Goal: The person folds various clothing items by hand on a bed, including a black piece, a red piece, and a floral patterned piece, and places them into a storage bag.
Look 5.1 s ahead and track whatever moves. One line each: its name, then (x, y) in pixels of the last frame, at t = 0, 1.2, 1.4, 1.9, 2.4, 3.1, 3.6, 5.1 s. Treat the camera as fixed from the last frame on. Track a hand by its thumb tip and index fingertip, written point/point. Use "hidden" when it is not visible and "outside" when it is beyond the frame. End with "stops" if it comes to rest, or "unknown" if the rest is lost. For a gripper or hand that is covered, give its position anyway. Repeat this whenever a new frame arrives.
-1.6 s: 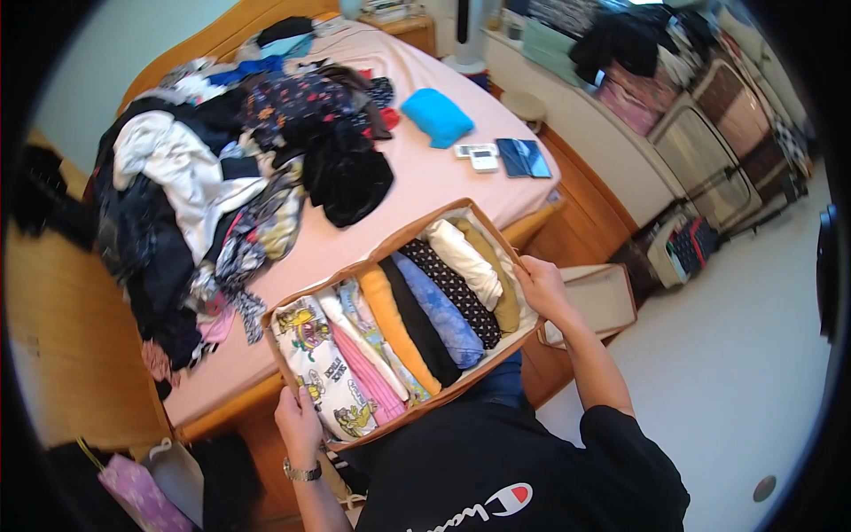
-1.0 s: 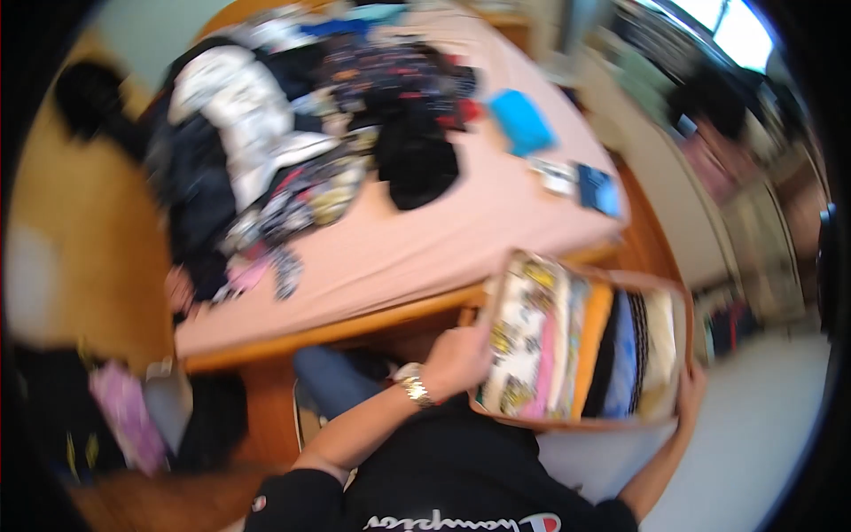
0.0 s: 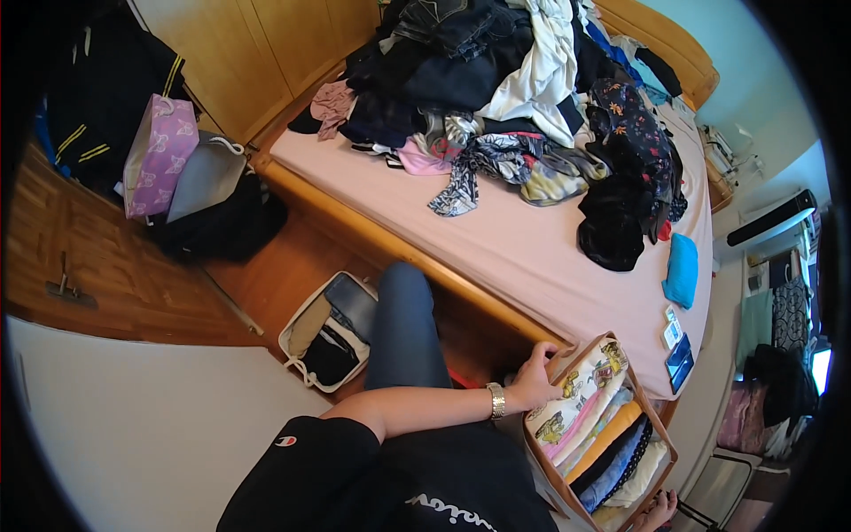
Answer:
brown-trimmed storage bag of folded clothes: (598, 436) (389, 192) (369, 169) (362, 161) (364, 154) stops
black velvet top: (613, 219) (613, 219) (613, 219) (613, 219) (613, 219) (625, 219) (577, 296) (568, 289)
left hand: (564, 390)/(558, 356) (296, 132)/(300, 129) (301, 102)/(305, 101) (334, 110)/(331, 87) (368, 153)/(357, 106) (435, 187)/(435, 171) (557, 300)/(558, 310) (521, 322)/(523, 289)
right hand: (658, 499)/(662, 491) (456, 197)/(454, 185) (445, 162)/(438, 149) (444, 156)/(440, 146) (469, 152)/(470, 141) (606, 252)/(611, 246) (549, 389)/(537, 393) (578, 325)/(589, 316)

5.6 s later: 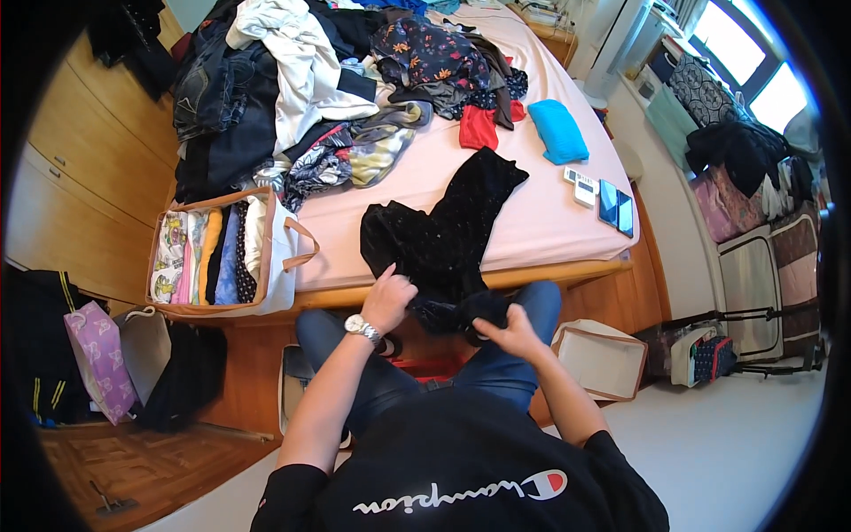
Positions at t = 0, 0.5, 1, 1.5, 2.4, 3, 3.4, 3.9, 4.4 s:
black velvet top: (439, 242) (419, 250) (458, 191) (509, 212) (485, 225) (455, 134) (438, 189) (447, 202) (473, 168)
left hand: (408, 302)/(408, 300) (396, 345)/(393, 341) (354, 254)/(332, 232) (437, 288)/(439, 277) (458, 267)/(470, 247) (346, 24)/(318, 23) (344, 141)/(348, 138) (381, 143)/(384, 150) (382, 96)/(384, 91)
right hand: (476, 327)/(475, 316) (446, 272)/(454, 248) (583, 110)/(589, 100) (601, 149)/(607, 141) (513, 300)/(521, 285) (582, 67)/(583, 49) (525, 141)/(521, 141) (529, 154)/(531, 154) (605, 97)/(606, 95)

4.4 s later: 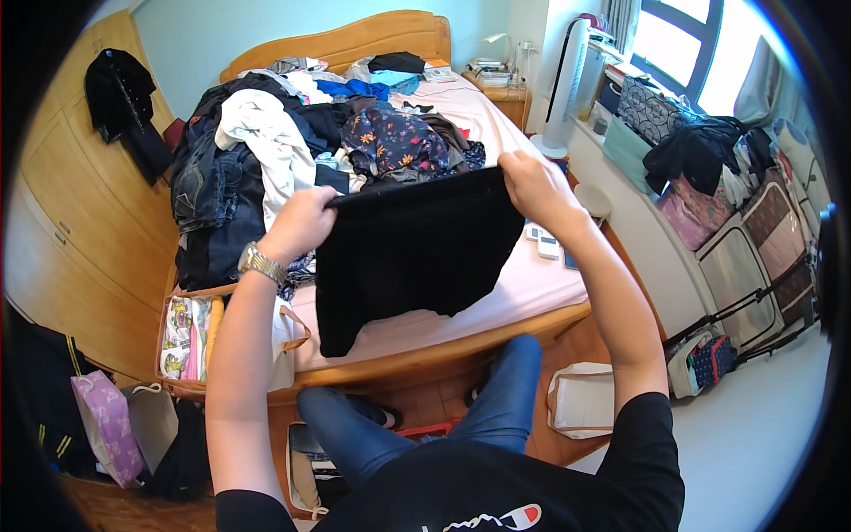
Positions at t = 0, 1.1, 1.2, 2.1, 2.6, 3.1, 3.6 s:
black velvet top: (415, 253) (420, 268) (423, 264) (408, 292) (405, 318) (431, 252) (451, 244)
left hand: (334, 208)/(336, 203) (304, 134)/(303, 131) (306, 139)/(308, 137) (362, 202)/(362, 207) (398, 242)/(408, 232) (360, 236)/(359, 245) (392, 292)/(400, 284)
right hand: (506, 168)/(507, 165) (486, 108)/(496, 121) (483, 105)/(491, 118) (436, 191)/(443, 197) (399, 243)/(393, 200) (418, 152)/(431, 136) (427, 119)/(451, 109)

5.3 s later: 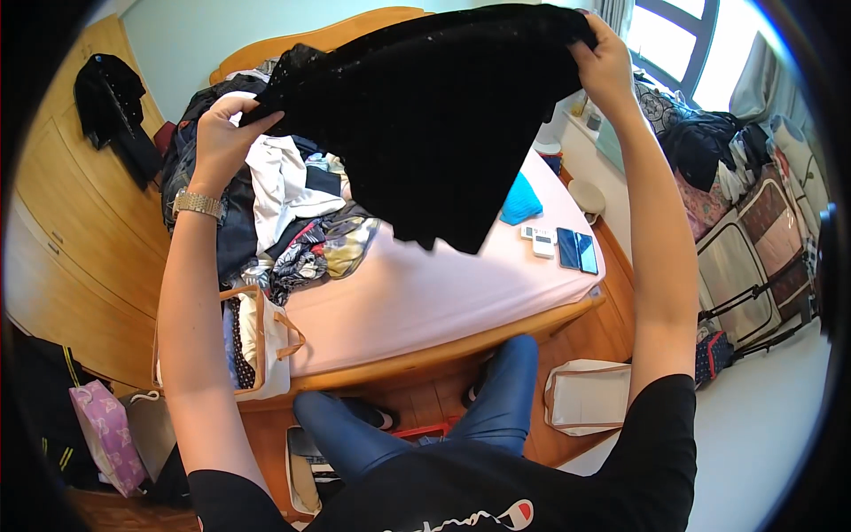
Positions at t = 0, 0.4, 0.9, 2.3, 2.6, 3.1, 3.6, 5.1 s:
black velvet top: (432, 120) (431, 274) (441, 297) (446, 254) (459, 289) (460, 283) (457, 278) (481, 265)
left hand: (271, 121)/(259, 114) (348, 333)/(350, 332) (357, 382)/(358, 369) (334, 306)/(342, 296) (396, 389)/(397, 386) (392, 374)/(397, 366) (385, 285)/(386, 293) (453, 228)/(446, 227)
right hand: (571, 44)/(568, 28) (552, 303)/(544, 300) (552, 326)/(548, 321) (577, 293)/(568, 284) (542, 364)/(540, 360) (430, 372)/(427, 342) (413, 361)/(406, 345) (502, 321)/(496, 329)

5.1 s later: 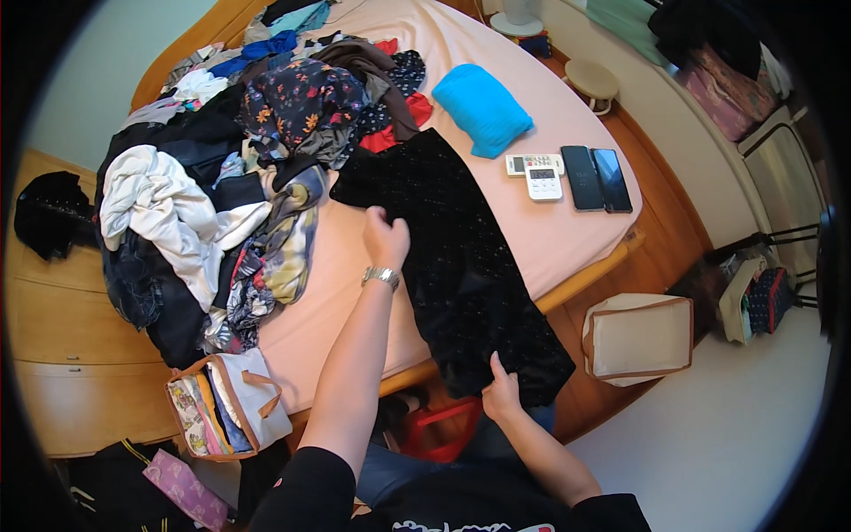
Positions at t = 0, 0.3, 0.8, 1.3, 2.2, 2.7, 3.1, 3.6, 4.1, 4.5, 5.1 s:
black velvet top: (455, 266) (461, 262) (466, 259) (474, 274) (449, 263) (451, 259) (447, 264) (359, 422) (311, 484) (131, 401) (364, 315)
left hand: (402, 217)/(393, 217) (433, 217)/(419, 195) (406, 167)/(394, 161) (456, 357)/(459, 340) (416, 317)/(430, 319) (427, 310)/(421, 314) (455, 360)/(448, 337) (305, 452)/(293, 421) (142, 409)/(139, 384) (88, 389)/(76, 353) (334, 372)/(330, 366)
right hand: (498, 351)/(494, 351) (500, 352)/(494, 357) (492, 367)/(501, 350) (515, 358)/(508, 353) (509, 285)/(509, 273) (515, 274)/(524, 270) (502, 344)/(504, 303) (467, 408)/(471, 384) (210, 346)/(226, 309) (52, 343)/(53, 290) (420, 339)/(429, 338)

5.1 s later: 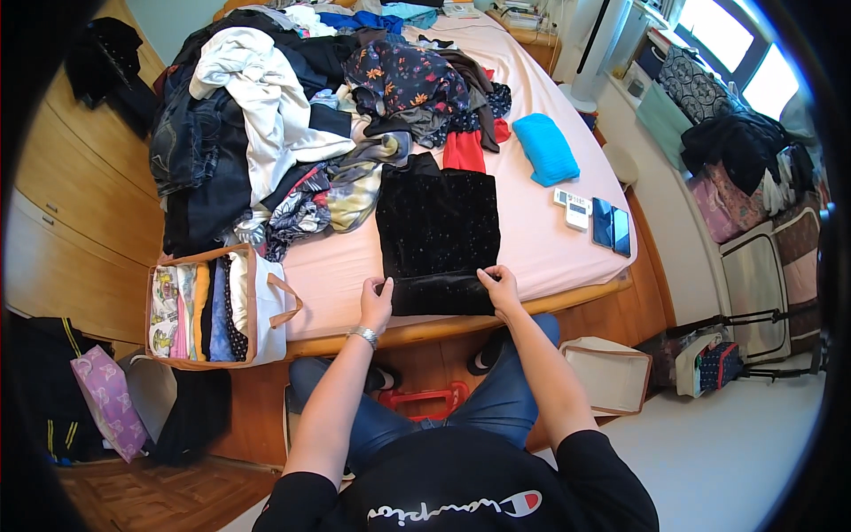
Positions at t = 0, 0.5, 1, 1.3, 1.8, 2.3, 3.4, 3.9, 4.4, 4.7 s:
black velvet top: (439, 239) (440, 235) (444, 235) (435, 249) (428, 252) (406, 260) (429, 255) (429, 262) (436, 250) (426, 257)
left hand: (389, 280)/(381, 278) (399, 275)/(390, 271) (406, 304)/(407, 279) (397, 326)/(396, 312) (389, 283)/(388, 294) (424, 311)/(406, 289) (399, 295)/(387, 283) (392, 270)/(386, 275) (417, 292)/(412, 263) (395, 298)/(396, 276)
right hand: (475, 274)/(480, 277) (482, 270)/(496, 264) (485, 302)/(475, 280) (491, 313)/(479, 299) (488, 270)/(494, 268) (458, 289)/(457, 266) (472, 268)/(477, 261) (477, 253)/(491, 259) (463, 288)/(467, 249) (472, 286)/(468, 266)

